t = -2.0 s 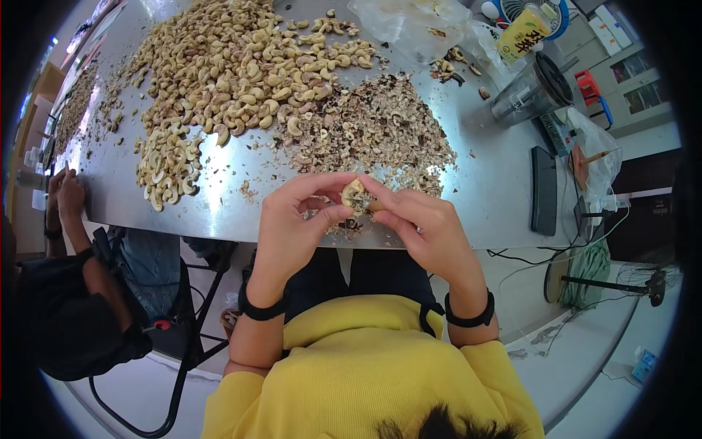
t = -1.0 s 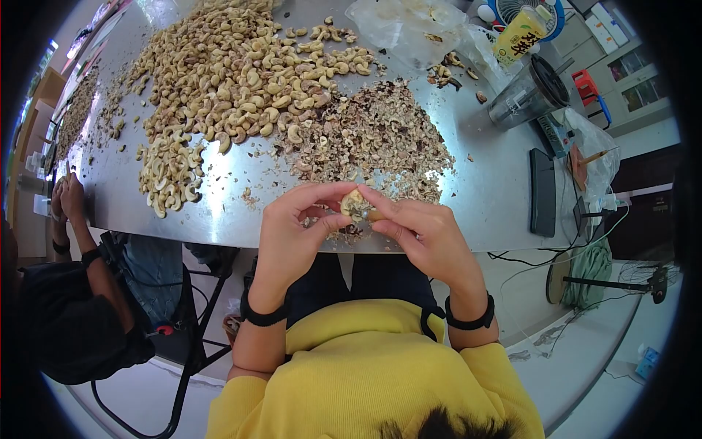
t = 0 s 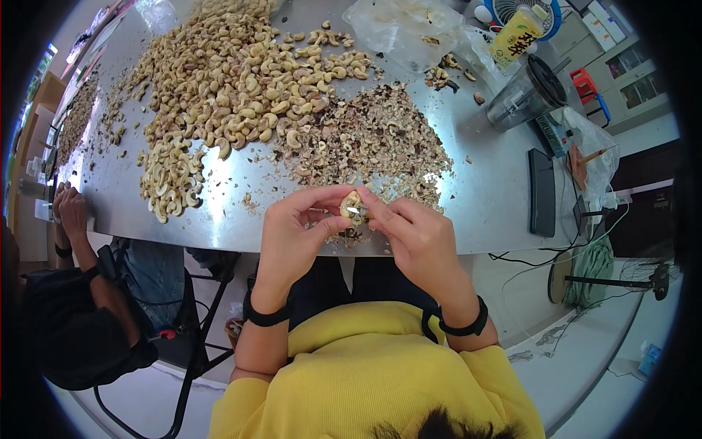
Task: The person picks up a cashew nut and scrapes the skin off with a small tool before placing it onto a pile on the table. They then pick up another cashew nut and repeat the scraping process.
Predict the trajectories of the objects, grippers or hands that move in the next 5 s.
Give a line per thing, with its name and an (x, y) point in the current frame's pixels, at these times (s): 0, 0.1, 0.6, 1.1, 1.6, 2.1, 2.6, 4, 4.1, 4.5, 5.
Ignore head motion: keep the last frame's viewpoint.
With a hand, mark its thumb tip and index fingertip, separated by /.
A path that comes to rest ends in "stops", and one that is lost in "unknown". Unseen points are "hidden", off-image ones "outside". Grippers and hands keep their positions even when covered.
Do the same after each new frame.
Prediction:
small wooden-handled scraping knife: (374, 217) (374, 217) (386, 215) (386, 215) (387, 214) (371, 215) (373, 215) (385, 211) (388, 211) (388, 208) (373, 210)
left hand: (347, 224)/(347, 188) (348, 222)/(347, 187) (349, 219)/(348, 187) (350, 221)/(349, 188) (350, 221)/(349, 190) (355, 221)/(349, 185) stops

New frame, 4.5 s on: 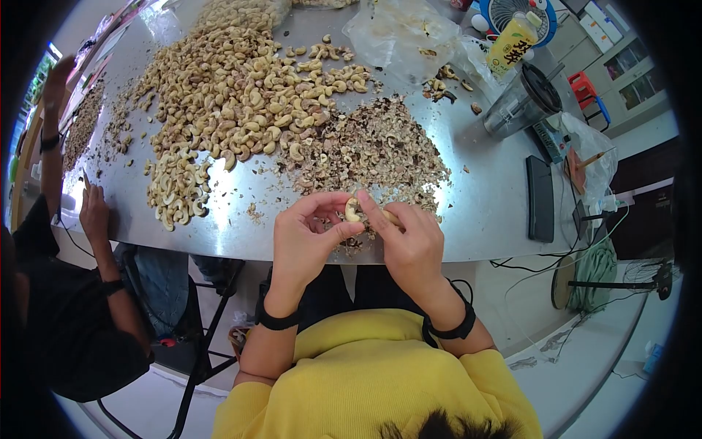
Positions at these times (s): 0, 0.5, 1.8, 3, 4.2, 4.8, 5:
small wooden-handled scraping knife: (386, 217) (372, 219) (369, 216) (367, 217) (382, 215) (369, 216) (368, 216)
right hand: (386, 224)/(362, 193) (376, 230)/(362, 196) (379, 222)/(363, 191) (373, 233)/(359, 193) (383, 225)/(360, 192) (370, 231)/(361, 191) (369, 231)/(360, 192)

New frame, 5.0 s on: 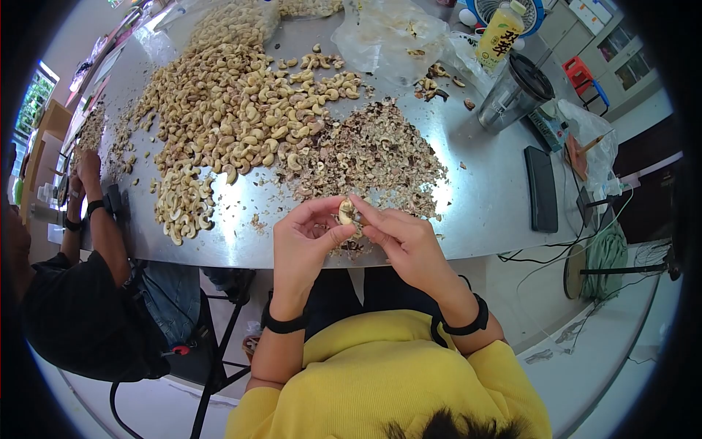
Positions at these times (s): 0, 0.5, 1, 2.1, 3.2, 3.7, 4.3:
small wooden-handled scraping knife: (364, 219) (365, 222) (379, 220) (380, 217) (382, 215) (366, 213) (365, 214)
right hand: (367, 234)/(354, 196) (375, 232)/(353, 199) (380, 231)/(353, 200) (378, 229)/(358, 198) (379, 225)/(360, 195) (370, 225)/(356, 194) (370, 228)/(356, 191)

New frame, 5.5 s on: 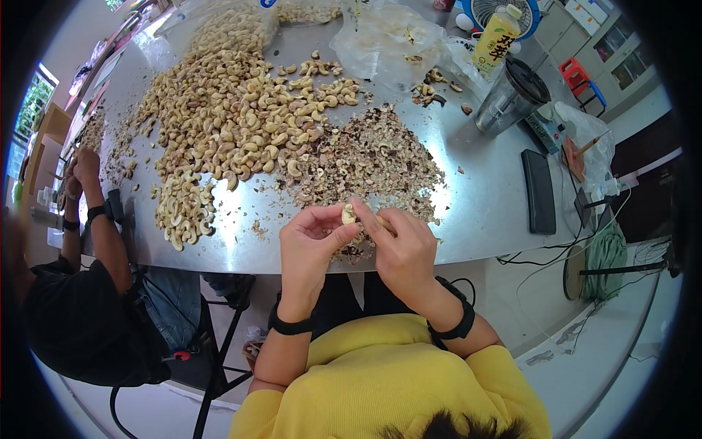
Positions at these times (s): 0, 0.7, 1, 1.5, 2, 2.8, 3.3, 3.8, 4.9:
cashew nut: (348, 215) (345, 214) (347, 214) (343, 211) (350, 214) (355, 217) (360, 221) (367, 228) (354, 233)
small wooden-handled scraping knife: (380, 221) (376, 221) (365, 218) (382, 206) (385, 216) (394, 214) (401, 223) (393, 230) (394, 229)
right hand: (379, 231)/(356, 201) (375, 233)/(350, 201) (375, 235)/(355, 198) (378, 217)/(377, 188) (362, 220)/(368, 208) (366, 219)/(366, 208) (370, 230)/(373, 212) (364, 246)/(369, 226) (363, 237)/(368, 233)

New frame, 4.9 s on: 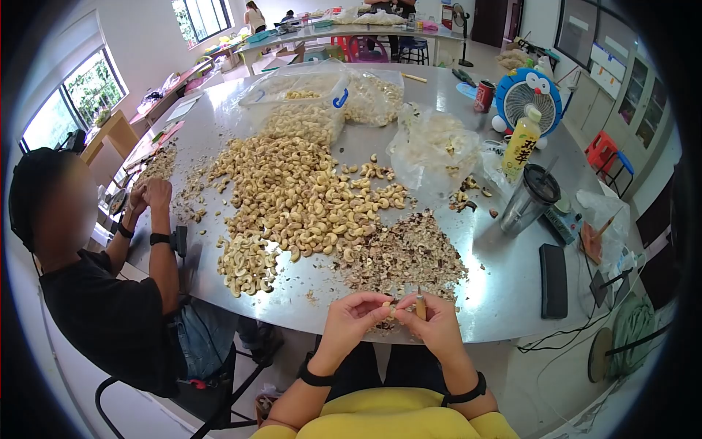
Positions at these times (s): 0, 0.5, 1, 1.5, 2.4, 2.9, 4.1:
cashew nut: (389, 308) (392, 310) (371, 298) (385, 310) (378, 310) (381, 310) (320, 316)
small wooden-handled scraping knife: (420, 308) (424, 305) (447, 296) (417, 312) (413, 316) (417, 318) (423, 325)
left hand: (386, 310)/(388, 299) (387, 311)/(386, 302) (367, 303)/(363, 296) (375, 314)/(374, 307) (370, 309)/(372, 297) (370, 311)/(371, 296) (316, 323)/(305, 305)
right hand: (396, 312)/(400, 310) (402, 307)/(403, 305) (428, 289)/(428, 283) (388, 315)/(391, 308) (382, 320)/(386, 308) (390, 316)/(386, 307) (400, 321)/(390, 322)

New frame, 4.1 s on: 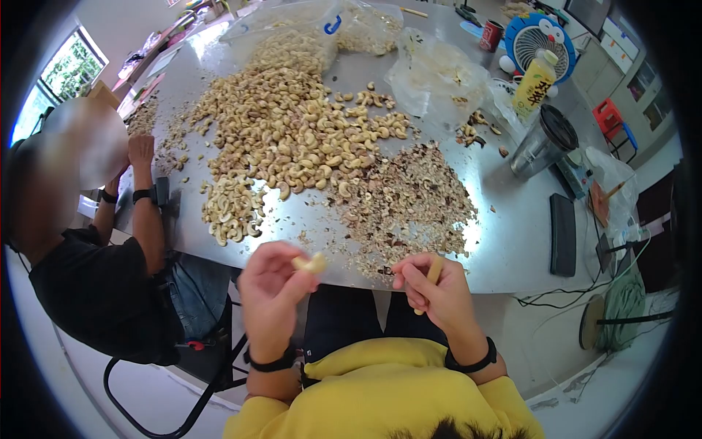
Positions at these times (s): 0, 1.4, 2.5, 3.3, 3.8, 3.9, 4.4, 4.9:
cashew nut: (311, 264) (88, 114) outside hidden hidden hidden hidden hidden
small wooden-handled scraping knife: (433, 273) (461, 283) (459, 284) (457, 283) (414, 274) (410, 272) (401, 263) (399, 263)
left hand: (308, 273)/(294, 251) (74, 144)/(79, 121) (163, 3)/outside (170, 118)/(178, 104) (211, 174)/(214, 173) (222, 180)/(225, 178) (244, 176)/(242, 173) (261, 163)/(259, 152)
right hand: (407, 268)/(395, 269) (434, 281)/(422, 277) (430, 291)/(420, 287) (426, 289)/(417, 283) (389, 288)/(390, 284) (386, 286)/(388, 284) (379, 274)/(379, 276) (375, 275)/(377, 276)

